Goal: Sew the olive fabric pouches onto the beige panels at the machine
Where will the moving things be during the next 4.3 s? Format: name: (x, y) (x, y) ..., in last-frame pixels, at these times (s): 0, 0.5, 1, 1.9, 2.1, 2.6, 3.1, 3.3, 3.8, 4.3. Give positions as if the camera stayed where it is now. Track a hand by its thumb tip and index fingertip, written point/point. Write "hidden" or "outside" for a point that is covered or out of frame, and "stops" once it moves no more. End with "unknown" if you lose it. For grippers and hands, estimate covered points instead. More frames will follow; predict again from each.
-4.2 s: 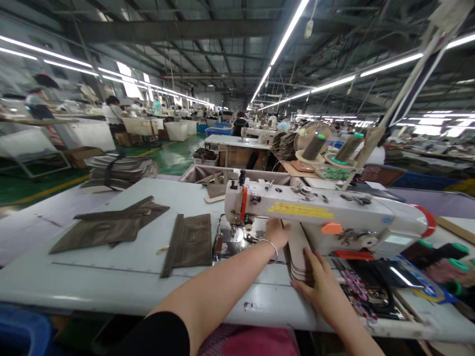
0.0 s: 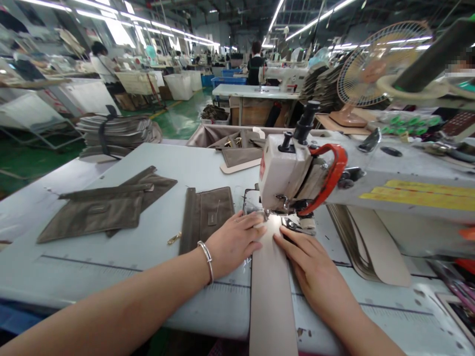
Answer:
beige rounded panel: (272, 292) (271, 289) (272, 286) (275, 290) (274, 293) (286, 288) (286, 282) (285, 280) (287, 282) (270, 273)
olive fabric zip pouch: (208, 216) (208, 216) (208, 216) (234, 264) (228, 270) (249, 290) (246, 291) (247, 292) (245, 295) (249, 306)
left hand: (262, 246)/(269, 231) (268, 255)/(270, 229) (264, 251)/(269, 228) (233, 298)/(232, 294) (247, 232)/(248, 221) (260, 232)/(262, 227) (257, 234)/(258, 227) (257, 234)/(259, 227) (259, 236)/(262, 231) (274, 254)/(271, 249)
right hand: (292, 255)/(275, 237) (291, 254)/(275, 235) (290, 255)/(275, 235) (285, 246)/(272, 235) (283, 248)/(272, 235) (284, 247)/(272, 229) (284, 247)/(273, 231) (285, 248)/(272, 228) (284, 246)/(276, 227) (284, 246)/(285, 256)

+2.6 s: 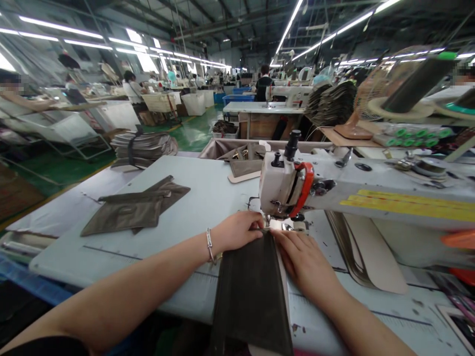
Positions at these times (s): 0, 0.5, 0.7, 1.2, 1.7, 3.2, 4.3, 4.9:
beige rounded panel: (283, 285) (283, 283) (283, 282) (284, 283) (269, 264) stops
olive fabric zip pouch: (251, 292) (249, 286) (249, 285) (248, 287) (249, 295) (251, 306) (238, 297) (221, 354)
left hand: (262, 235)/(263, 231) (259, 237)/(260, 231) (259, 237)/(261, 231) (260, 239)/(263, 234) (272, 254)/(270, 250) (276, 265)/(275, 262) (261, 248)/(272, 240) (235, 299)/(233, 278)
right hand: (284, 250)/(273, 233) (283, 250)/(273, 236) (284, 251)/(273, 232) (283, 249)/(276, 232) (282, 248)/(283, 257) (288, 264)/(286, 266) (278, 250)/(276, 245) (295, 297)/(287, 301)

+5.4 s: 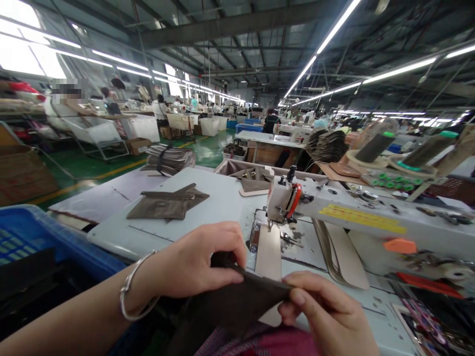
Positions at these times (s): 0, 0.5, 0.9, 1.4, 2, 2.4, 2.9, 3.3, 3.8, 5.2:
beige rounded panel: (269, 262) (269, 262) (269, 262) (269, 262) (276, 270) (276, 271) (277, 272) (277, 274) (276, 272) (276, 267)
olive fabric zip pouch: (230, 302) (234, 285) (241, 317) (245, 276) (248, 268) (247, 267) (249, 268) (249, 264) (251, 255) (252, 245)
left hand: (238, 273)/(241, 272) (210, 352)/(218, 343) (255, 259)/(253, 261) (266, 238)/(264, 240) (265, 227)/(264, 230) (266, 228)/(264, 231) (266, 227)/(264, 230) (267, 231)/(267, 230) (252, 301)/(265, 298) (262, 290)/(271, 273)
right hand: (292, 291)/(286, 286) (280, 323)/(283, 325) (268, 274)/(272, 276) (278, 243)/(274, 240) (278, 247)/(270, 232) (278, 247)/(271, 233) (277, 245)/(271, 232) (278, 250)/(271, 238) (277, 272)/(270, 254) (280, 272)/(271, 258)

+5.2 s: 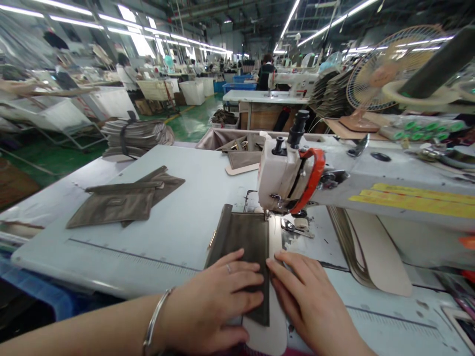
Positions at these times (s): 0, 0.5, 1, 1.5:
beige rounded panel: (275, 272) (275, 251) (274, 230) (273, 222)
olive fabric zip pouch: (240, 247) (241, 237) (242, 214) (244, 200)
left hand: (254, 323)/(268, 291) (251, 299)/(265, 295) (255, 263)/(262, 263) (257, 242)/(262, 241)
right hand: (281, 281)/(268, 262) (282, 282)/(268, 261) (281, 280)/(268, 258) (275, 264)/(267, 244)

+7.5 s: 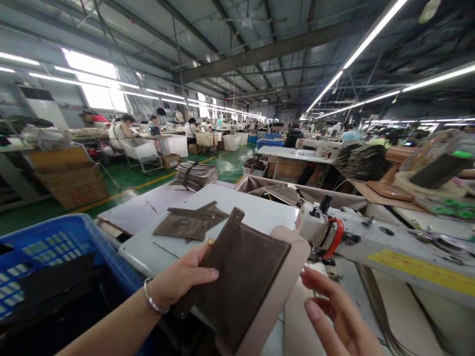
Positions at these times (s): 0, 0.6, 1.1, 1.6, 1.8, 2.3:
beige rounded panel: (276, 297) outside (197, 348) (185, 337) (174, 341) (195, 336)
olive fabric zip pouch: (236, 277) (238, 329) (224, 297) (223, 292) (220, 290) (230, 297)
left hand: (221, 275)/(232, 250) (221, 292)/(232, 270) outside outside outside outside/(264, 347)

